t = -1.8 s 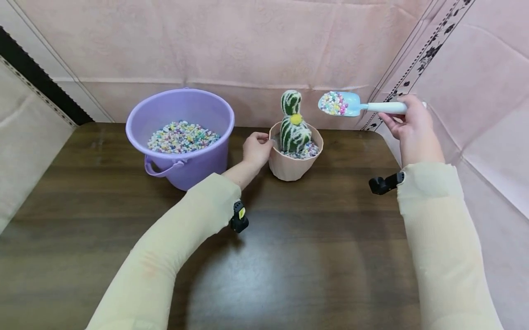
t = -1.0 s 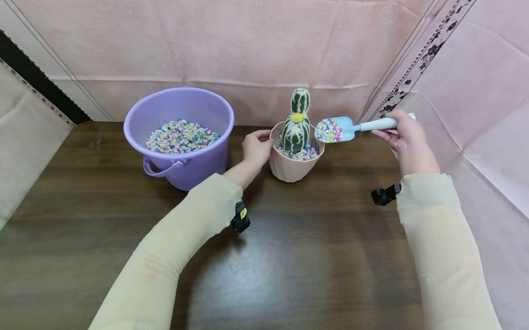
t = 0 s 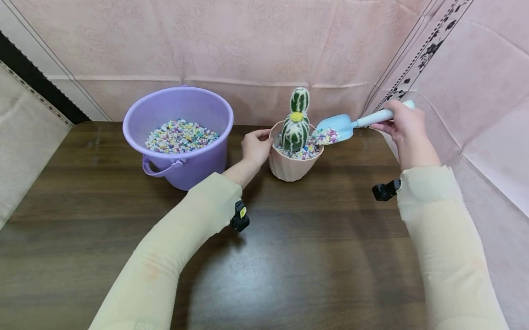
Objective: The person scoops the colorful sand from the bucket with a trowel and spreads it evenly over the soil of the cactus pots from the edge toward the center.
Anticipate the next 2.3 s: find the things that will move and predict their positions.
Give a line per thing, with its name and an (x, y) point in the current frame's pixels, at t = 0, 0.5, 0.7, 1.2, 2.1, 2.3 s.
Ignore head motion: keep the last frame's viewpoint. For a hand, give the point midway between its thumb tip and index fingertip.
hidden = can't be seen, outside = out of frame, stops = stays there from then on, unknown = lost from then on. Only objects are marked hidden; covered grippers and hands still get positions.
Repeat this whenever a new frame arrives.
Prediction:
light blue trowel: (355, 125) (355, 121) (354, 119) (356, 116) (368, 101) (368, 95)
left hand: (271, 135) (271, 135) (271, 135) (271, 135) (241, 83) (211, 75)
right hand: (385, 105) (385, 100) (384, 98) (384, 95) (406, 84) (410, 80)

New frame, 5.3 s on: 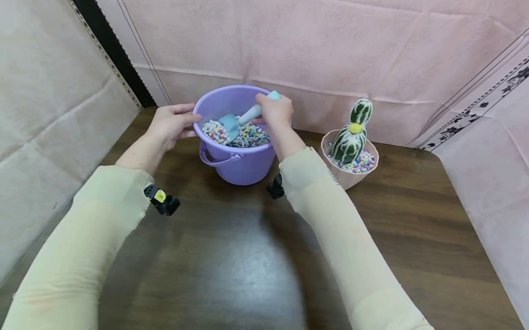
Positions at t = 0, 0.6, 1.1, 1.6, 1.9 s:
light blue trowel: (241, 121) (240, 116) (244, 110) (253, 104) (261, 97)
right hand: (260, 101) (265, 97) (270, 93) (284, 89) (293, 83)

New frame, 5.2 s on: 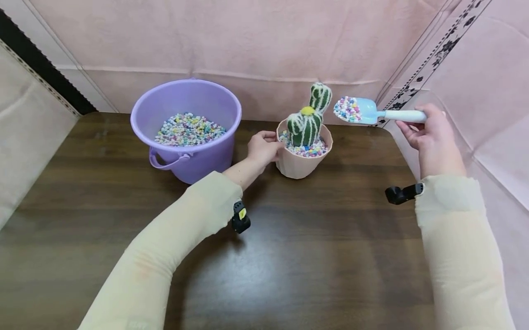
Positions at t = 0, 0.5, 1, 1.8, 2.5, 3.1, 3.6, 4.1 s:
light blue trowel: (380, 114) (380, 125) (370, 130) (367, 127) (365, 121) (365, 116) hidden hidden
left hand: (280, 139) (277, 132) (277, 133) (278, 133) (278, 133) (277, 133) (275, 108) (211, 58)
right hand: (414, 107) (410, 116) (400, 119) (397, 109) (398, 99) (397, 91) unknown

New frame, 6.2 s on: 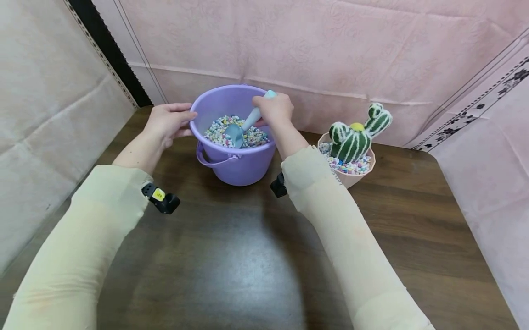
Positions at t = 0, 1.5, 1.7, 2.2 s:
light blue trowel: (246, 126) (252, 109) (257, 105) (290, 87)
left hand: (194, 109) (193, 109) (194, 109) (191, 85)
right hand: (258, 104) (281, 93) (286, 90) (321, 77)

